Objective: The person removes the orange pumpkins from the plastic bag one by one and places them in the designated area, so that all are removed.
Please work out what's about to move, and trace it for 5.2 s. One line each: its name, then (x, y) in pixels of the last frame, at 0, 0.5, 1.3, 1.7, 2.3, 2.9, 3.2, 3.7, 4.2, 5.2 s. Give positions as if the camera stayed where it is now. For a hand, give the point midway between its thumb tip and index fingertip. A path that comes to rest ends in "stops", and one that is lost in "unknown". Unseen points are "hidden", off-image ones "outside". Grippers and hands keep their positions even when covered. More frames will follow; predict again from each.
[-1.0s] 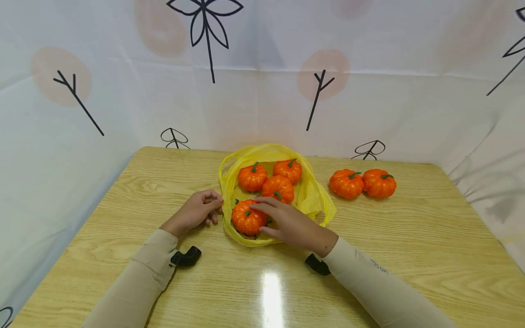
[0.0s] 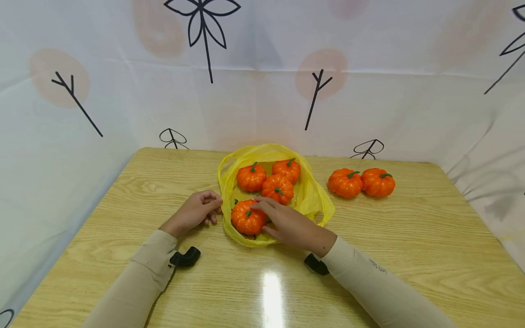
small orange pumpkin: (249, 218) (249, 218) (255, 211) (259, 207) (270, 202) (294, 187) (306, 177) (327, 162) (349, 158) (401, 160)
right hand: (263, 220) (263, 222) (270, 215) (274, 214) (286, 209) (310, 193) (322, 185) (343, 172) (365, 166) (416, 165)

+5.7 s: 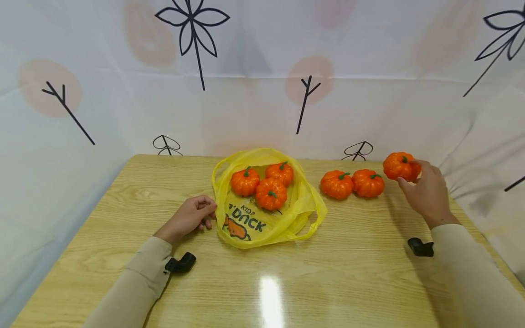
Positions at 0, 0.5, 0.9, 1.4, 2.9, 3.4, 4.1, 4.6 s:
small orange pumpkin: (401, 168) (400, 176) (398, 178) stops
right hand: (416, 171) (413, 178) (412, 180) (411, 182) (411, 174) (391, 169) (357, 171) (332, 172)

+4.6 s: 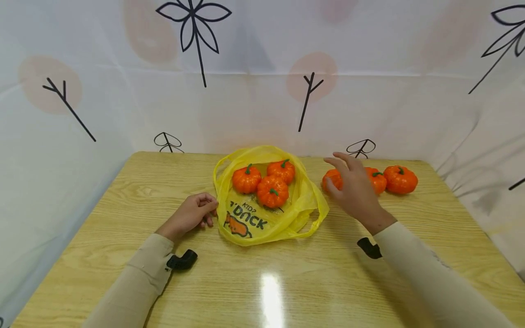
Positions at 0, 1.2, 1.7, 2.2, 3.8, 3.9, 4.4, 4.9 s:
small orange pumpkin: (272, 191) (272, 191) (272, 191) (272, 192) (274, 192) (276, 192) (285, 192) (294, 195)
right hand: (334, 170) (289, 186) (278, 192) (274, 195) (278, 196) (280, 196) (289, 194) (299, 197)

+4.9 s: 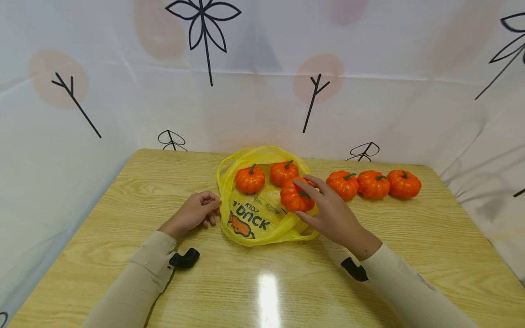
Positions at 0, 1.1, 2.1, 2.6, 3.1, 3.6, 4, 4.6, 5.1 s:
small orange pumpkin: (298, 196) (331, 200) (348, 208) (352, 210) stops
right hand: (303, 198) (337, 204) (353, 210) (357, 211) (359, 211) (359, 208) (358, 207) (358, 207) (359, 200)

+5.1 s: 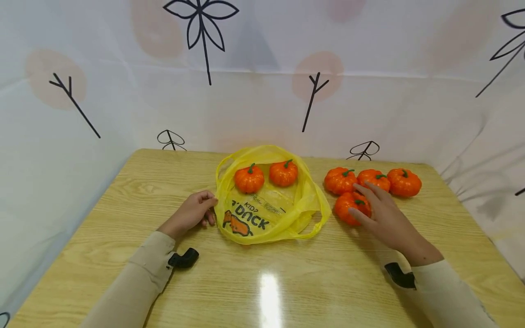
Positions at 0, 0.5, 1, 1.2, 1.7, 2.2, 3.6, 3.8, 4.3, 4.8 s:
right hand: (359, 199) (344, 196) (322, 193) (314, 191) (296, 188) (283, 185) (266, 168) (262, 168) (254, 174) (253, 177)

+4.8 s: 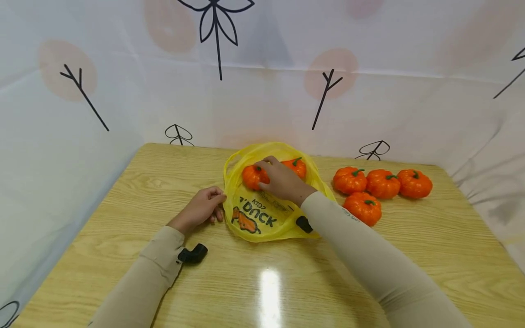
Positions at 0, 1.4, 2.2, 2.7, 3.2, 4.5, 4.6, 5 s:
small orange pumpkin: (256, 178) (258, 178) (270, 180) (276, 184) (284, 187) (311, 189) (317, 189) (334, 190)
right hand: (262, 175) (263, 181) (276, 186) (284, 191) (293, 193) (323, 199) (328, 199) (345, 201)

